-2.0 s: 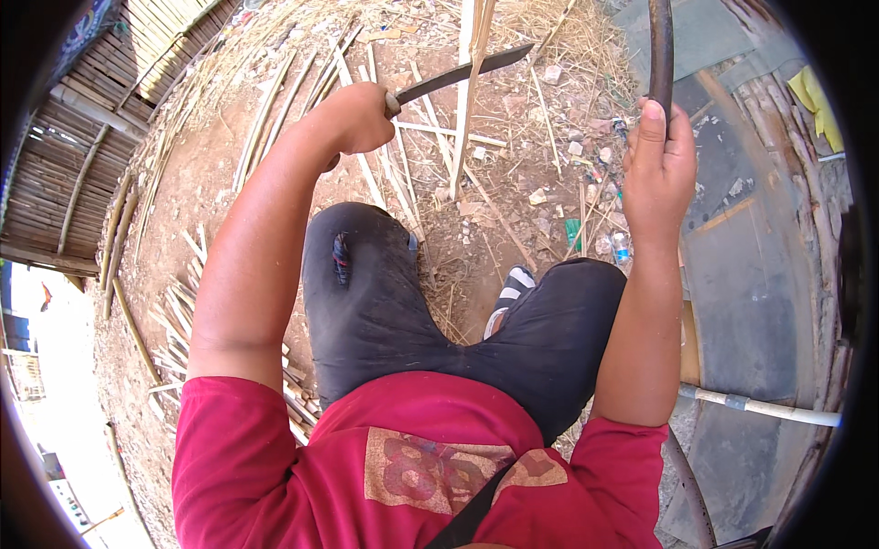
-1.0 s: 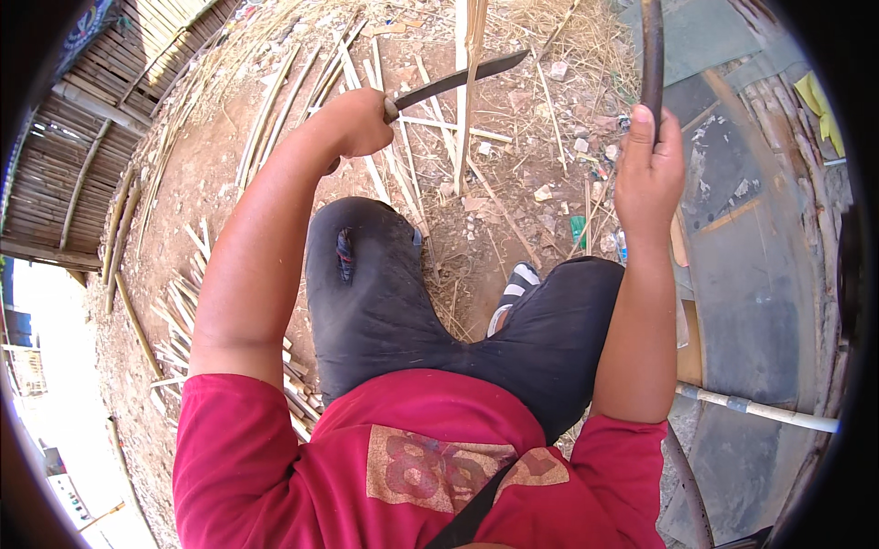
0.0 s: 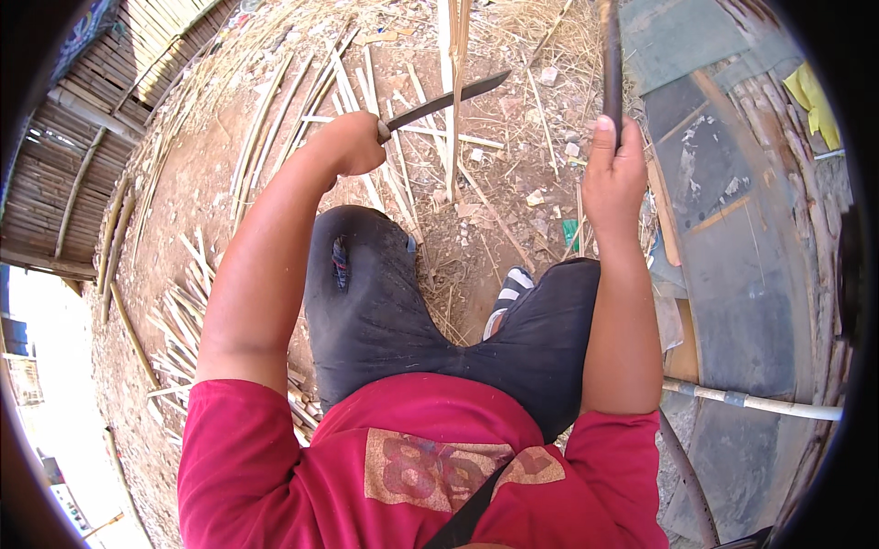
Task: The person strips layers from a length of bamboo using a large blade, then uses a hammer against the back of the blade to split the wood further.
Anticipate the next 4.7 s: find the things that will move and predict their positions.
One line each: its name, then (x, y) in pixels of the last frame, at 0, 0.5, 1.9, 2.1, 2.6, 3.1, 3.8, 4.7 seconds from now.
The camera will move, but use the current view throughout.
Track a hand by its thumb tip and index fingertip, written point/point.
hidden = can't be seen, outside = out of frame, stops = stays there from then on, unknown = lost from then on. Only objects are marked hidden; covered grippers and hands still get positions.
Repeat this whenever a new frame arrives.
machete with wooden handle: (429, 107) (434, 111) (457, 84) (456, 80) (447, 86) (448, 86) (453, 98) (448, 97)
hammer with dark handle: (613, 58) (647, 58) (600, 67) (584, 74) (543, 70) (583, 55) (554, 78) (558, 67)
wide pale bamboo strip: (448, 66) (453, 69) (478, 71) (474, 73) (468, 63) (466, 65) (473, 69) (465, 71)
thin tan bamboo strip: (459, 63) (467, 67) (488, 68) (483, 71) (477, 61) (476, 63) (484, 68) (476, 69)
left hand: (366, 151)/(377, 145) (378, 151)/(391, 144) (417, 115)/(407, 108) (409, 113)/(405, 108) (395, 116)/(395, 109) (394, 119)/(396, 111) (400, 124)/(406, 117) (420, 130)/(400, 125)
right hand: (592, 128)/(590, 135) (619, 123)/(612, 127) (607, 102)/(595, 112) (596, 111)/(590, 119) (566, 101)/(569, 110) (583, 100)/(578, 109) (569, 108)/(572, 121) (568, 100)/(569, 110)

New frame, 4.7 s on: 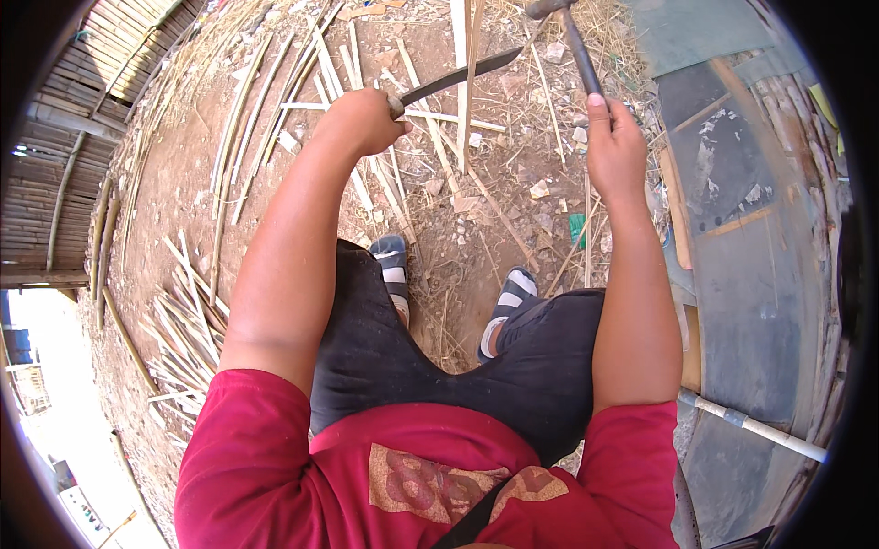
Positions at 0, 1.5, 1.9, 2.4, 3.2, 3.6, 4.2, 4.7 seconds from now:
machete with wooden handle: (439, 84) (447, 97) (449, 94) (449, 97) (447, 106) stops
hammer with dark handle: (580, 52) (536, 91) (585, 55) (545, 80) (586, 47) (572, 57) (527, 110) (527, 117)
left hand: (405, 126)/(382, 119) (401, 134)/(389, 127) (404, 135)/(391, 132) (398, 138)/(393, 132) (405, 136)/(393, 137) (407, 143)/(399, 138) (402, 143)/(396, 138) (399, 144)/(396, 139)
right hand: (592, 96)/(589, 106) (560, 116)/(565, 132) (581, 103)/(578, 114) (552, 120)/(557, 135) (575, 95)/(570, 107) (572, 102)/(569, 121) (537, 138)/(549, 148) (541, 136)/(553, 147)

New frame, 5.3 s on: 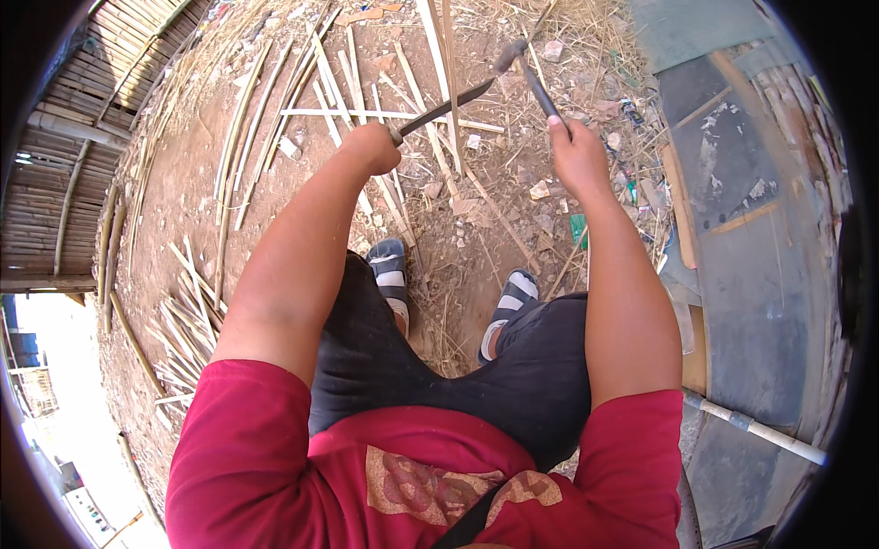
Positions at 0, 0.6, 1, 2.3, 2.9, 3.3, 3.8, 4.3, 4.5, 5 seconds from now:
machete with wooden handle: (433, 114) (442, 120) (448, 121) (443, 115) (444, 127) (439, 120) (446, 131) (441, 135) (433, 133) (433, 137)
hammer with dark handle: (537, 86) (556, 51) (557, 36) (561, 57) (512, 117) (515, 99) (506, 124) (512, 132) (543, 68) (548, 80)
wide pale bamboo strip: (438, 59) (459, 67) (469, 65) (461, 75) (461, 73) (452, 78) (463, 78) (457, 82) (441, 89) (441, 89)
thin tan bamboo strip: (450, 58) (475, 65) (485, 62) (475, 72) (477, 71) (462, 75) (478, 76) (471, 79) (451, 86) (453, 87)
left hand: (392, 152)/(386, 146) (394, 156)/(397, 150) (398, 154)/(401, 150) (400, 150)/(401, 147) (401, 153)/(402, 149) (400, 151)/(397, 150) (400, 159)/(405, 156) (399, 161)/(402, 157) stops
right hand: (553, 117)/(560, 140) (551, 101)/(549, 113) (567, 73)/(564, 100) (560, 96)/(559, 115) (524, 137)/(530, 157) (524, 128)/(528, 147) (522, 144)/(528, 161) (520, 150)/(523, 167) (543, 99)/(540, 121) (544, 111)/(540, 129)

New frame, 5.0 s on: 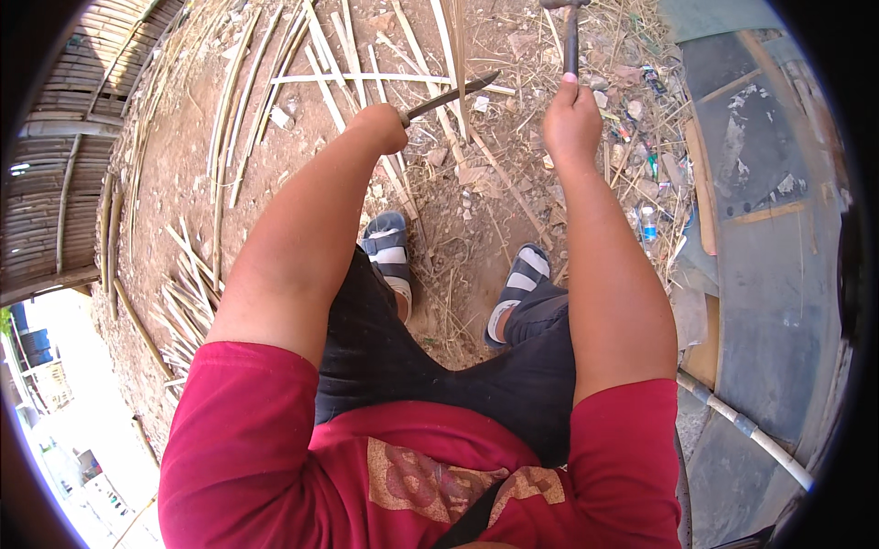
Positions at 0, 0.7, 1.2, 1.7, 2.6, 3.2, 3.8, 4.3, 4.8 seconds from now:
machete with wooden handle: (438, 100) (452, 108) (450, 103) (444, 105) (444, 110) (445, 113) (448, 117) (446, 125) (444, 131)
hammer with dark handle: (571, 41) (516, 107) (567, 43) (546, 52) (536, 63) (544, 57) (508, 122) (501, 119) (502, 133)
wide pale bamboo strip: (446, 48) (479, 49) (477, 55) (467, 64) (464, 64) (464, 69) (466, 65) (465, 68) (459, 73)
thin tan bamboo strip: (460, 45) (498, 48) (495, 52) (480, 61) (477, 60) (477, 66) (483, 63) (484, 67) (481, 71)
left hand: (392, 134)/(401, 130) (403, 134)/(413, 129) (403, 130)/(411, 125) (397, 134)/(407, 130) (400, 139)/(409, 134) (403, 144)/(413, 138) (405, 149)/(413, 143) (408, 151)/(414, 146) (404, 158)/(411, 154)
right hand: (566, 76)/(560, 96) (535, 125)/(539, 145) (565, 78)/(557, 97) (541, 87)/(540, 108) (533, 92)/(536, 113) (535, 90)/(534, 108) (510, 144)/(520, 159) (506, 140)/(515, 155) (512, 148)/(523, 164)

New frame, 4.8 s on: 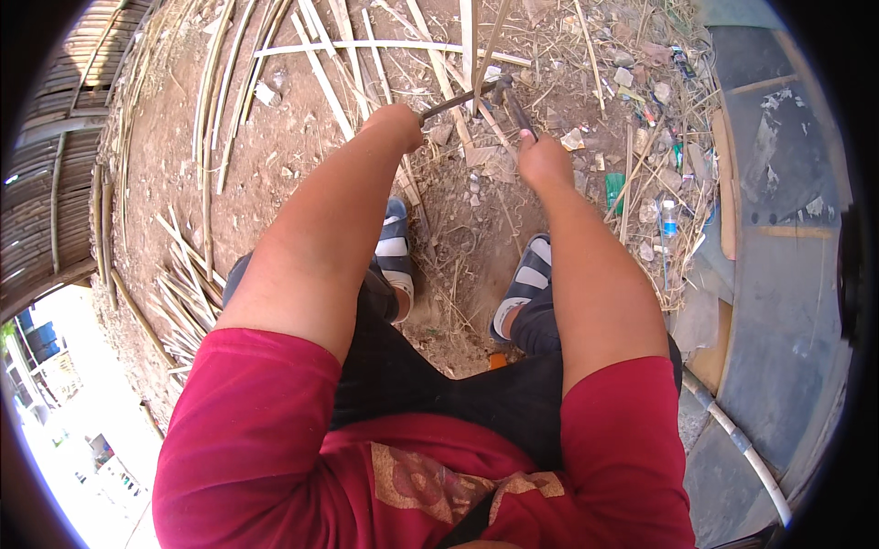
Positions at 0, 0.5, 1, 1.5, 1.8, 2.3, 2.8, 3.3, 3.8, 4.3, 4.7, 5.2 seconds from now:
hammer with dark handle: (516, 110) (509, 101) (511, 105) (513, 100) (539, 84) (522, 99) (532, 104) (526, 104) (528, 110) (549, 119) (593, 104) (592, 113)
wide pale bamboo strip: (467, 38) (469, 45) (464, 51) (469, 53) (460, 55) (460, 60) (466, 64) (469, 67) (480, 55) stops
thin tan bamboo strip: (493, 37) (494, 42) (487, 46) (492, 48) (480, 49) (477, 53) (477, 58) (486, 60) (524, 69) (599, 109) stops
right hand: (529, 129)/(539, 145) (521, 122)/(532, 137) (527, 121)/(533, 138) (526, 120)/(531, 132) (542, 111)/(546, 124) (532, 118)/(538, 130) (542, 125)/(544, 137) (535, 123)/(538, 135) (537, 128)/(536, 141) (553, 136)/(540, 150) (583, 127)/(578, 138) (580, 131)/(577, 143)

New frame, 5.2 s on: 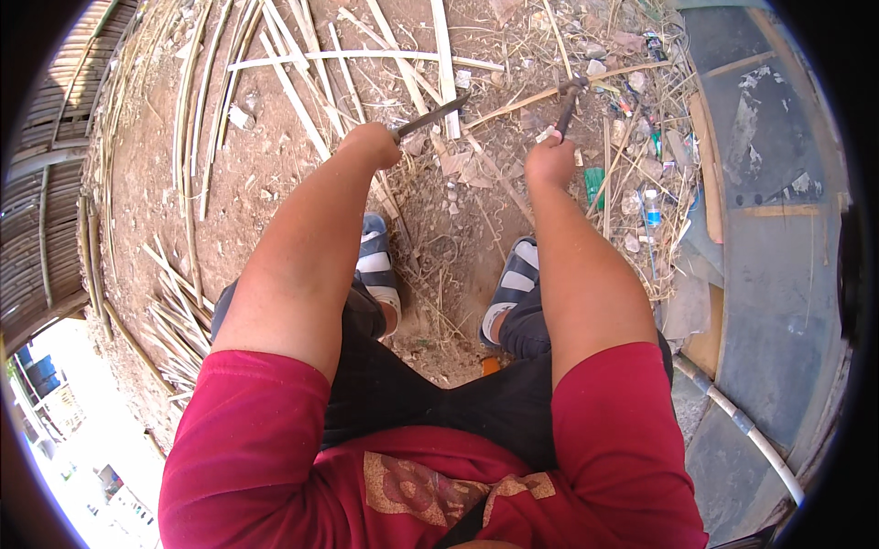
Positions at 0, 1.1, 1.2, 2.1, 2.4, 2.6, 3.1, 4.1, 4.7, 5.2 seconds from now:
machete with wooden handle: (422, 121) (489, 63) (492, 57) (619, 83) (657, 52) (667, 54) (658, 65) (624, 23) (546, 78) (564, 34)
hammer with dark handle: (566, 113) (527, 152) (531, 158) (545, 178) (545, 178) (545, 178) (545, 178) (545, 178) hidden hidden
wide pale bamboo strip: (445, 65) (445, 65) (445, 65) (445, 65) (445, 65) (445, 65) (490, 25) (441, 192) outside (422, 472)
left hand: (389, 151)/(389, 147) (493, 105)/(470, 120) (496, 99)/(473, 115) (598, 115)/(567, 124) (496, 140)/(471, 134) (488, 145)/(469, 144) (491, 141)/(475, 148) (302, 141)/(316, 143) (286, 474)/(278, 447) (286, 457)/(279, 437)
right hand: (555, 132)/(553, 144) (538, 156)/(548, 158) (543, 158)/(553, 159) (634, 152)/(630, 156) (655, 118)/(651, 133) (666, 112)/(662, 129) (663, 125)/(656, 133) (621, 98)/(623, 116) (488, 141)/(500, 159) (532, 135)/(575, 112)

